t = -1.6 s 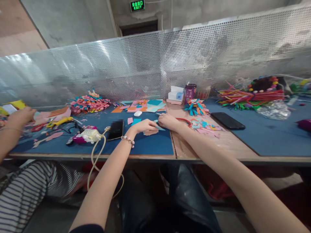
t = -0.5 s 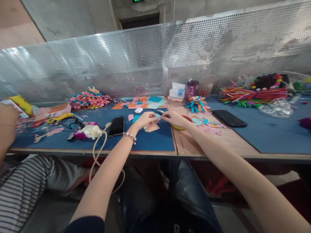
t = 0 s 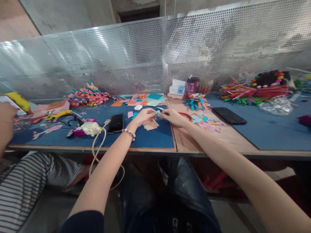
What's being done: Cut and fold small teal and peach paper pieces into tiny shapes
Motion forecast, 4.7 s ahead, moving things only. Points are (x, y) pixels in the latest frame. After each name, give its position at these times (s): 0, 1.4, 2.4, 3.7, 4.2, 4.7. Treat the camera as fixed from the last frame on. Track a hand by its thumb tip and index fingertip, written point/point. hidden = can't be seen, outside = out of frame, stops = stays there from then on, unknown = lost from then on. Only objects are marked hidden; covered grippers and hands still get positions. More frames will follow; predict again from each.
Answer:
right hand: (159, 115)/(161, 117) (162, 114)/(157, 107) (161, 109)/(160, 109) stops

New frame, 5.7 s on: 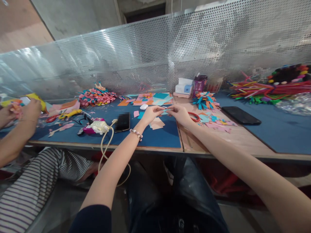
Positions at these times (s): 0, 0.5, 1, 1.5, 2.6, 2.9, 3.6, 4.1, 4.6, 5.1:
small light teal paper piece: (165, 111) (166, 111) (166, 111) (168, 109) (167, 118) stops
left hand: (165, 112)/(166, 109) (165, 112)/(166, 110) (165, 111)/(166, 110) (168, 109)/(170, 108) (165, 115)/(168, 116) stops
right hand: (167, 109)/(166, 109) (167, 109)/(166, 110) (167, 109)/(167, 110) (169, 106)/(167, 108) (170, 116)/(169, 117) stops

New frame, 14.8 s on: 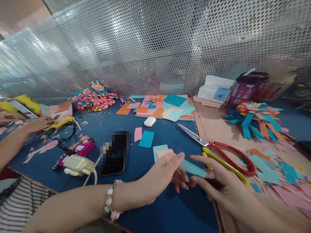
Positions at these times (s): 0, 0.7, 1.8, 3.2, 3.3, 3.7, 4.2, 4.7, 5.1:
small light teal paper piece: (193, 169) (189, 175) (187, 169) (188, 171) (189, 170) (190, 169) (190, 169) (190, 167) (191, 171)
left hand: (184, 153)/(187, 170) (187, 174)/(189, 165) (190, 169)/(187, 164) (196, 185)/(188, 174) (192, 178)/(188, 173) (191, 173)/(190, 171) (191, 174)/(191, 173) (190, 170)/(191, 168) (190, 174)/(191, 170)
right hand: (194, 175)/(189, 158) (195, 176)/(191, 170) (195, 168)/(195, 181) (195, 173)/(191, 174) (195, 172)/(193, 171) (195, 171)/(194, 163) (194, 169)/(194, 168) (195, 169)/(194, 170) (196, 176)/(197, 169)

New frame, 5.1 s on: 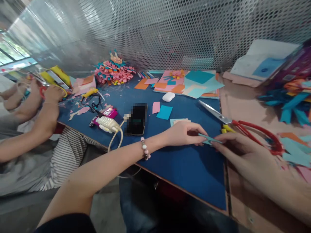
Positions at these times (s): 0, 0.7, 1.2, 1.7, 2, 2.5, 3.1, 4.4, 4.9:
left hand: (208, 141)/(209, 139) (207, 140)/(208, 139) (207, 140)/(208, 138) (207, 139)/(207, 139) (207, 139)/(207, 139) (207, 138)/(207, 138) (211, 138)/(208, 131) (205, 135)/(205, 129) (206, 139)/(205, 130)
right hand: (213, 144)/(214, 140) (215, 145)/(214, 141) (214, 144)/(212, 139) (211, 142)/(212, 138) (209, 141)/(210, 138) (209, 140)/(209, 137) (214, 137)/(214, 135) (214, 139)/(211, 133) (207, 144)/(205, 149)

